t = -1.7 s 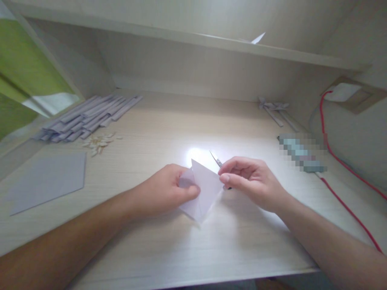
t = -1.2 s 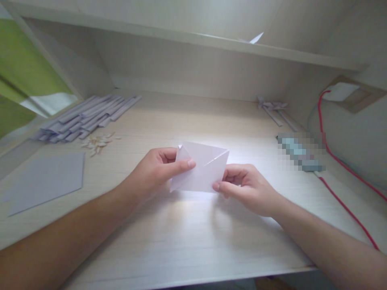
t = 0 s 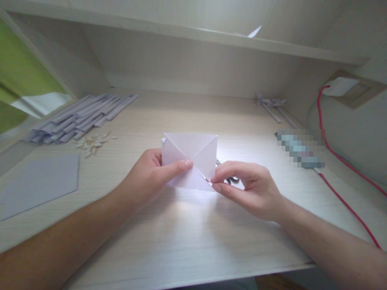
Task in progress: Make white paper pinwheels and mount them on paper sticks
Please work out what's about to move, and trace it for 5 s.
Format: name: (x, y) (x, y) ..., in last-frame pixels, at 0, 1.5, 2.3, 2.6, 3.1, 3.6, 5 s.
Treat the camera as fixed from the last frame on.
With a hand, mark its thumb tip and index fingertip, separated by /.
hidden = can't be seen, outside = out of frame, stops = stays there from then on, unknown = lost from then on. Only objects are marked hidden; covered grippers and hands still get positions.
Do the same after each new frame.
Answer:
white paper square with diagonal cuts: (190, 161) (192, 165) (192, 165) (191, 165) (186, 161) (181, 156) (169, 144)
left hand: (197, 163)/(195, 167) (199, 166)/(196, 171) (199, 166)/(200, 168) (200, 168)/(199, 168) (196, 162)/(191, 164) (188, 156)/(186, 155) (175, 139)/(175, 132)
right hand: (216, 186)/(212, 186) (217, 182)/(215, 184) (218, 183)/(217, 183) (217, 183)/(223, 180) (221, 173)/(223, 173) (231, 177)/(236, 181) (216, 190)/(229, 187)

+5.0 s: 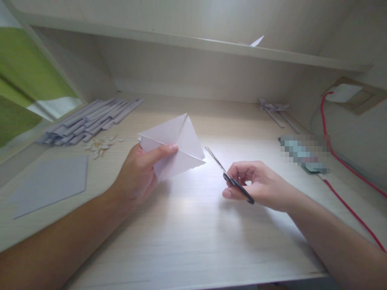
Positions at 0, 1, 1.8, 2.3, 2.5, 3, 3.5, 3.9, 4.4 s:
white paper square with diagonal cuts: (175, 148) (174, 147) (175, 144) (184, 157) (188, 166) (203, 196) (195, 170) (194, 170) (190, 168)
left hand: (181, 144)/(181, 137) (181, 143)/(181, 136) (181, 143)/(177, 133) (191, 157)/(189, 156) (195, 167)/(192, 167) (199, 199)/(201, 203) (194, 164)/(192, 160) (201, 171)/(199, 171) (198, 166)/(195, 167)
right hand: (220, 194)/(233, 191) (220, 197)/(242, 191) (220, 194)/(244, 190) (223, 185)/(237, 179) (229, 183)/(234, 182) (221, 173)/(223, 179) (215, 181)/(220, 189) (210, 185)/(218, 194) (222, 185)/(214, 186)

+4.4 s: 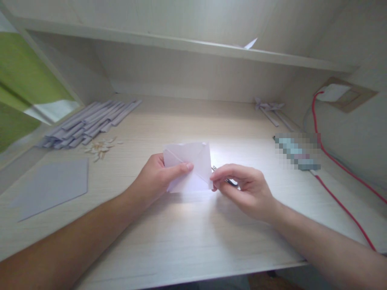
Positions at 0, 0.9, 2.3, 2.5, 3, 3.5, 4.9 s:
left hand: (196, 166)/(193, 166) (200, 175)/(197, 167) stops
right hand: (219, 183)/(212, 184) (219, 187)/(211, 186) (217, 186)/(212, 187) (218, 184)/(214, 186) (217, 182)/(215, 183) (218, 186)/(213, 188) (218, 182)/(221, 180)

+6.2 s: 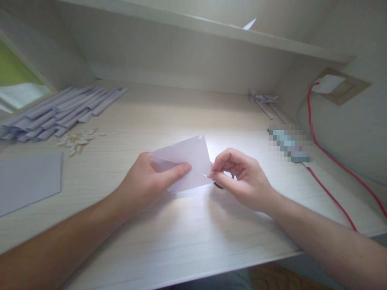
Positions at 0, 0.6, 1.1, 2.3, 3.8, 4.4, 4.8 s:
white paper square with diagonal cuts: (186, 164) (175, 152) (168, 147) (157, 137) (158, 138) (161, 140) (171, 151)
small black-handled scissors: (218, 181) (216, 170) (219, 171) (220, 171) (221, 171) (220, 165) (218, 157)
left hand: (193, 167)/(187, 172) (184, 154)/(177, 156) (174, 148)/(173, 145) (166, 135)/(163, 114) (164, 136)/(160, 112) (168, 140)/(165, 135) (177, 152)/(174, 152)
right hand: (213, 176)/(215, 173) (221, 173)/(227, 170) (229, 177)/(232, 180) (211, 191)/(227, 182) (212, 191)/(231, 183) (213, 174)/(230, 169) (219, 163)/(223, 164)

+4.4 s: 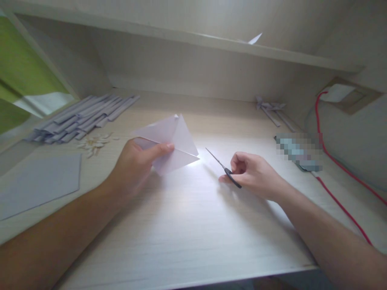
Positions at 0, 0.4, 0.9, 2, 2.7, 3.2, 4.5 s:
white paper square with diagonal cuts: (171, 146) (180, 156) (187, 163) (197, 171) (191, 172) (189, 176) (199, 193)
small black-handled scissors: (226, 171) (225, 164) (233, 178) stops
left hand: (178, 145)/(175, 141) (186, 157)/(182, 157) (191, 165)/(190, 161) (190, 158)/(187, 163) (188, 156)/(184, 157) (183, 155)/(182, 159) (199, 172)/(199, 173)
right hand: (219, 180)/(236, 175) (225, 169)/(229, 170) (221, 156)/(220, 159) (210, 152)/(209, 154) (210, 158)/(210, 163) (210, 159)/(208, 158) (200, 169)/(196, 166)

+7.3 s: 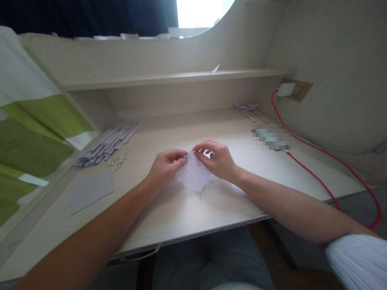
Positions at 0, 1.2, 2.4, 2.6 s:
left hand: (190, 159)/(191, 156) (192, 161)/(191, 157) (189, 160)/(184, 150) (190, 161)/(185, 151)
right hand: (197, 152)/(192, 152) (194, 155)/(192, 156) (199, 149)/(197, 146) (193, 160)/(193, 162)

